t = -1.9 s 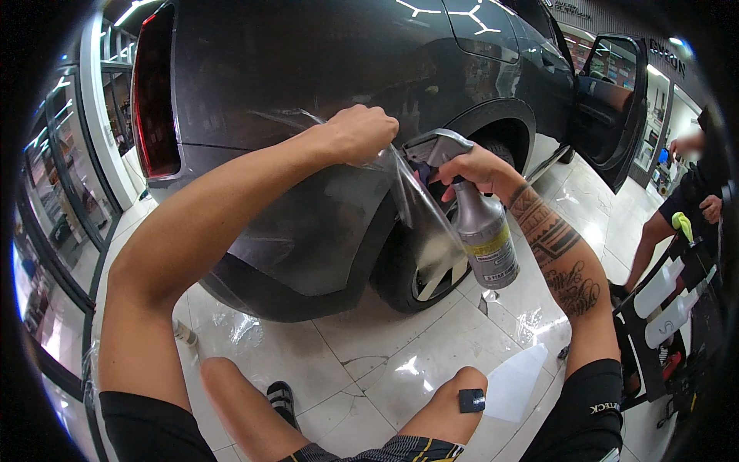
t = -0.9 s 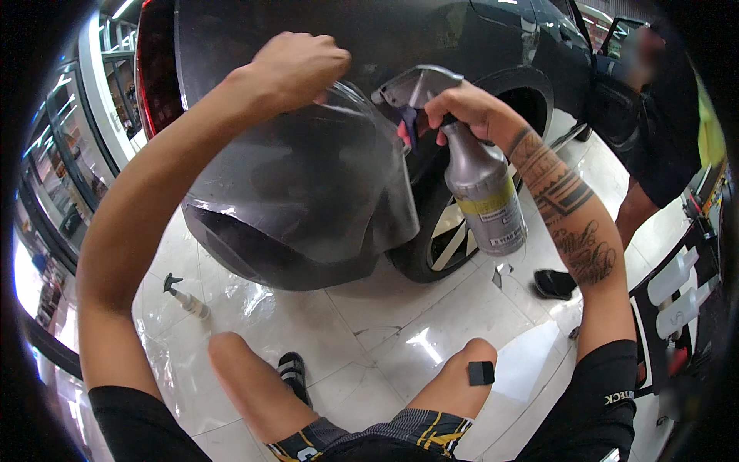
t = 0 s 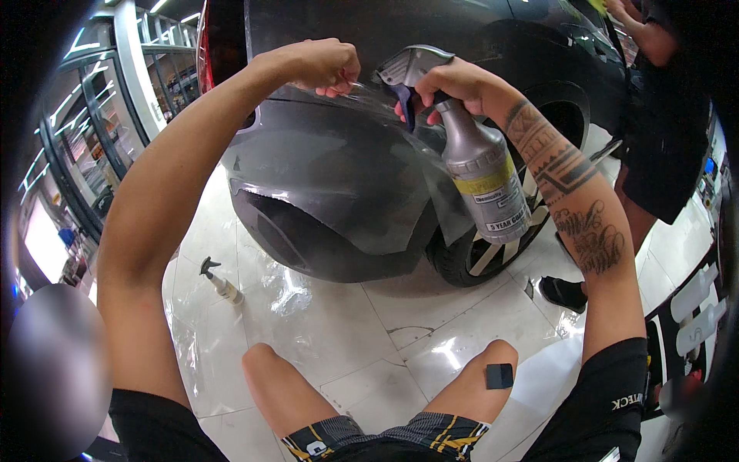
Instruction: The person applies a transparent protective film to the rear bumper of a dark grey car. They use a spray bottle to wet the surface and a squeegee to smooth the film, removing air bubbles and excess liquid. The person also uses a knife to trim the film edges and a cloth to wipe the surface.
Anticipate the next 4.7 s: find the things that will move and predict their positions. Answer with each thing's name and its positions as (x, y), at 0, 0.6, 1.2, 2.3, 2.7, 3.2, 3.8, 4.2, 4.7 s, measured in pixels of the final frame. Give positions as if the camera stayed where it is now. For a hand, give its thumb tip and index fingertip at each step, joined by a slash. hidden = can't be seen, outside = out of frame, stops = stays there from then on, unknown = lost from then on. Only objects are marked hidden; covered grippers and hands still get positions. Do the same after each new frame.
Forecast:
grey spray bottle with yellow label: (479, 167) (448, 173) (414, 166) (379, 346) (378, 382) stops
small black squeegee: (499, 377) (499, 377) (499, 377) (499, 377) (499, 377) (491, 350) (455, 179) (425, 168) (435, 154)
transparent protective film: (369, 150) (340, 147) (326, 146) (404, 164) (426, 159) (426, 156) (428, 151) (433, 138) (419, 138)
left hand: (338, 88)/(336, 87) (329, 83)/(330, 78) (285, 96)/(292, 92) (377, 108)/(428, 103) (439, 125)/(451, 103) (445, 114)/(436, 108) (456, 116)/(449, 118) stops
right hand: (426, 99)/(410, 98) (401, 98)/(396, 100) (363, 85)/(360, 90) (372, 347)/(386, 324) (384, 377)/(388, 355) (486, 357)/(490, 346) (445, 191)/(456, 182) (427, 181)/(430, 158) (441, 172)/(443, 144)

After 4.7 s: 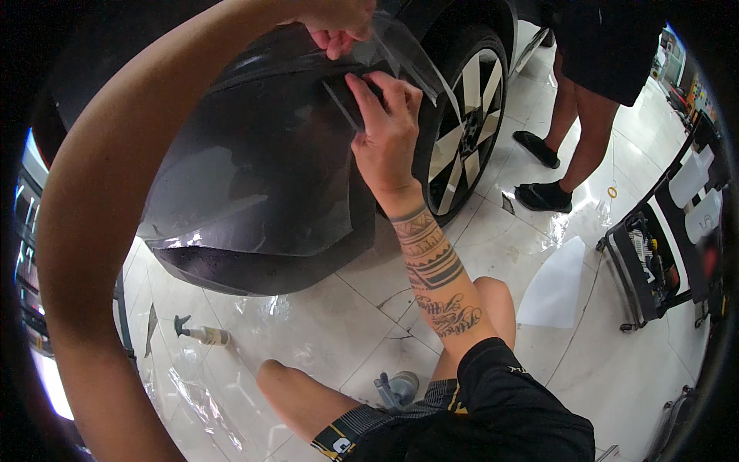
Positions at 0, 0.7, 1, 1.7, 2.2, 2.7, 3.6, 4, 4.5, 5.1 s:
small black squeegee: (346, 99) (353, 53) (358, 132) (319, 51) (348, 103) (346, 90) (311, 93) (297, 90) (303, 72) (264, 121)
transparent protective film: (312, 87) (304, 84) (300, 83) (280, 97) (284, 116) (289, 116) (277, 105) (270, 112) (263, 95) (235, 116)
left hand: (359, 36)/(344, 47) (257, 72)/(267, 5) (268, 40)/(273, 9) (276, 32)/(272, 23) (301, 32)/(306, 27) (309, 45)/(306, 42) (257, 43)/(286, 22) (258, 61)/(291, 32) (209, 82)/(216, 62) (214, 76)/(223, 62)
right hand: (364, 120)/(352, 79) (373, 56)/(368, 47) (367, 121)/(351, 108) (334, 53)/(318, 45) (366, 101)/(343, 85) (378, 97)/(346, 73) (337, 91)/(314, 78) (324, 87)/(313, 81) (330, 78)/(306, 62) (276, 118)/(258, 102)

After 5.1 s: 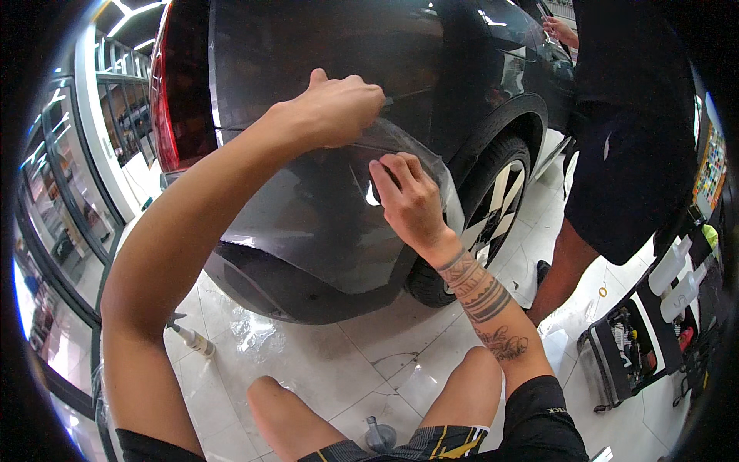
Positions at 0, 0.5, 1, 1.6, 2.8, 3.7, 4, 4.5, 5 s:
small black squeegee: (382, 182) (390, 167) (387, 176) (387, 154) (350, 143) (358, 168) (349, 156) (377, 146) (402, 135)
transparent protective film: (352, 167) (361, 171) (356, 179) (350, 165) (334, 168) (334, 176) (331, 174) (337, 214) (310, 187)
left hand: (347, 129)/(359, 124) (348, 120)/(363, 116) (367, 126)/(386, 124) (327, 125)/(339, 111) (326, 122)/(337, 118) (328, 124)/(336, 123) (331, 130)/(338, 125) (307, 152)/(318, 117) outside
right hand: (381, 182)/(377, 166) (398, 178)/(382, 158) (406, 189)/(387, 162) (394, 159)/(384, 145) (357, 145)/(352, 137) (373, 173)/(354, 151) (368, 163)/(351, 146) (368, 149)/(363, 136) (393, 135)/(394, 123)

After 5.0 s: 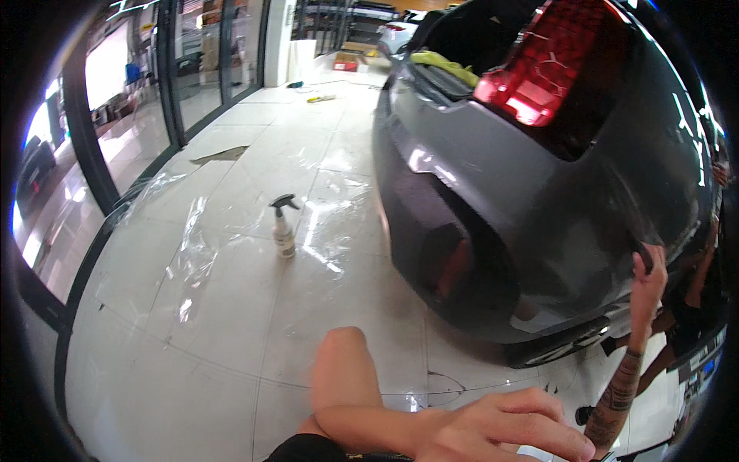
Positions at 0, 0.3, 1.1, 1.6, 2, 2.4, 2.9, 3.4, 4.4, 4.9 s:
small black squeegee: (644, 259) (647, 255) (667, 234) (645, 253) (634, 250) (630, 236) (628, 234) (618, 227) (618, 209) (610, 195)
transparent protective film: (595, 243) (595, 243) (595, 243) (595, 243) (595, 243) (606, 241) (604, 243) (596, 233) (596, 216) (591, 208)
left hand: outside (390, 401)/(397, 384) (272, 438)/(269, 439) (296, 430)/(288, 430) (506, 230)/(531, 202) (629, 202)/(636, 207) (621, 205)/(632, 203) (626, 202)/(633, 204) (632, 185)/(643, 188) (625, 186)/(633, 184)
right hand: (641, 253)/(645, 245) (642, 251)/(647, 244) (662, 245)/(664, 233) (639, 255)/(643, 242) (631, 255)/(636, 245) (630, 249)/(635, 240) (628, 254)/(635, 240) (619, 242)/(625, 234) (617, 229)/(623, 221) (611, 215)/(616, 203)

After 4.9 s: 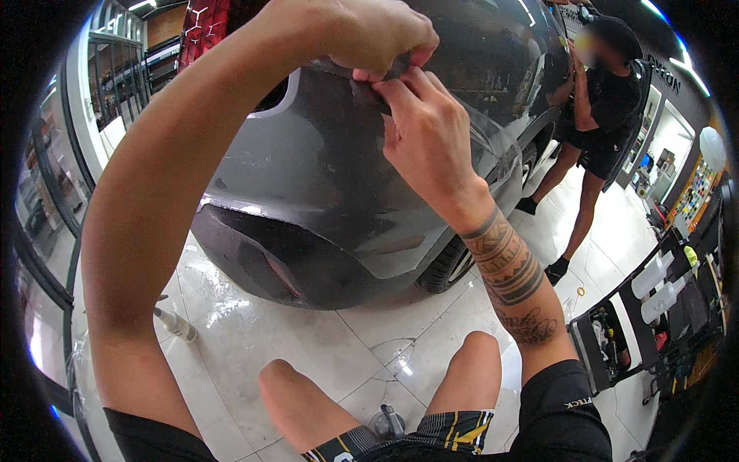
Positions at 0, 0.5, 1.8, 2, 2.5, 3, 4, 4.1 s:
small black squeegee: (372, 95) (351, 87) (315, 84) (428, 129) (522, 150) hidden hidden hidden
transparent protective film: (352, 127) (335, 120) (432, 143) (381, 127) (420, 131) (396, 136) stops
left hand: (379, 71)/(399, 60) (354, 39)/(382, 23) (254, 122)/(291, 74) (250, 116)/(290, 71) (236, 107)/(274, 73) (455, 330)/(416, 260) outside outside
right hand: (390, 113)/(384, 97) (370, 104)/(364, 92) (335, 103)/(341, 101) (437, 148)/(436, 147) (518, 151)/(523, 143) (413, 317)/(420, 289) (387, 391)/(378, 386) (385, 396)/(376, 392)

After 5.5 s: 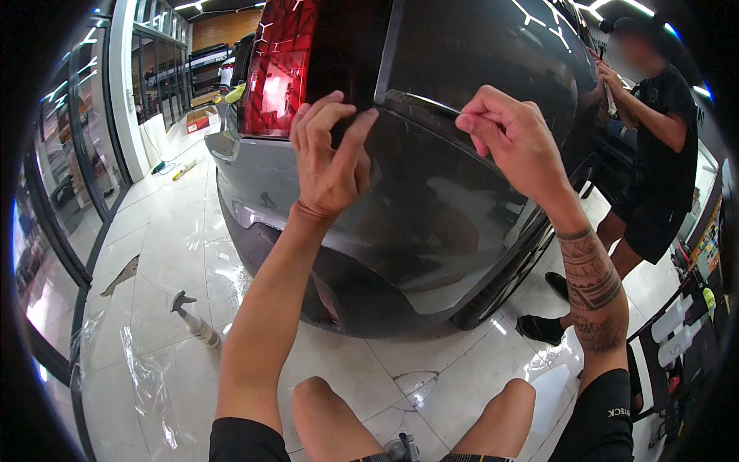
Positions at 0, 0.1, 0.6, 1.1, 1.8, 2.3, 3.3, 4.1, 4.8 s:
slim metal utility knife: (436, 105) (433, 105) (416, 113) (419, 117) (416, 116) (417, 116) (407, 113) (414, 116) (420, 123)
right hand: (466, 117)/(468, 123) (459, 116)/(461, 120) (447, 127)/(450, 125) (447, 126)/(449, 125) (444, 128)/(450, 130) (443, 131)/(449, 125) (430, 128)/(447, 117) (440, 131)/(452, 131) (446, 136)/(462, 135)

